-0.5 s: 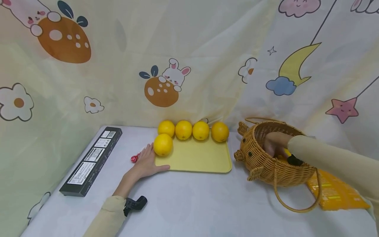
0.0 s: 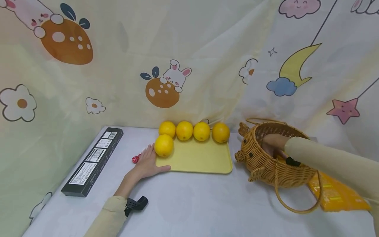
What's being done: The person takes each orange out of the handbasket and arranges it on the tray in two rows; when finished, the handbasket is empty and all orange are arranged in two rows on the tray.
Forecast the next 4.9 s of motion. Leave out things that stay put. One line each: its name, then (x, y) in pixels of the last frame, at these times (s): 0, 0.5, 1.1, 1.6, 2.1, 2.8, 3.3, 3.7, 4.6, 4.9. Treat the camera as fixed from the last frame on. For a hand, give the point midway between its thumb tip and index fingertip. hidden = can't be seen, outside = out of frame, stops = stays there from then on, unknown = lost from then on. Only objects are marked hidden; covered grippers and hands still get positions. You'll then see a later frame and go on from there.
orange: hidden hidden (294, 126) (256, 143) (238, 148) (218, 144) (198, 141) (186, 140) (182, 145) (182, 145)

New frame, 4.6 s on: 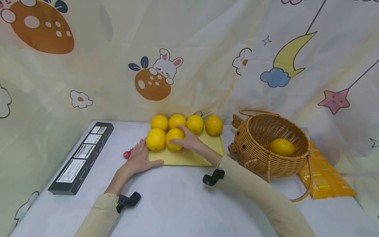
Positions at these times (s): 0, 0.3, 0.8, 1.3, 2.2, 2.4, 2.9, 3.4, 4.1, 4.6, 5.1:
orange: (282, 148) (282, 148) (282, 148) (282, 148) (282, 148) (282, 148) (282, 148) (282, 148) (281, 149) (281, 150) (275, 135)
right hand: (174, 133) (180, 134) (206, 157) (220, 156) unknown

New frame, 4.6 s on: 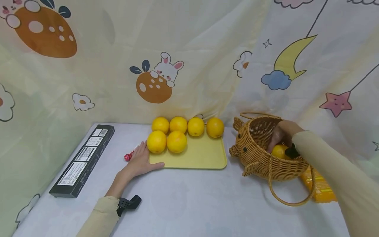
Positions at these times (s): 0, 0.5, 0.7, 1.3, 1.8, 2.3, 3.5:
orange: (282, 153) (276, 138) (277, 128) (250, 119) (214, 128) (200, 135) (197, 142)
right hand: (276, 154) (270, 132) (272, 122) (249, 111) (213, 120) (199, 128) (199, 136)

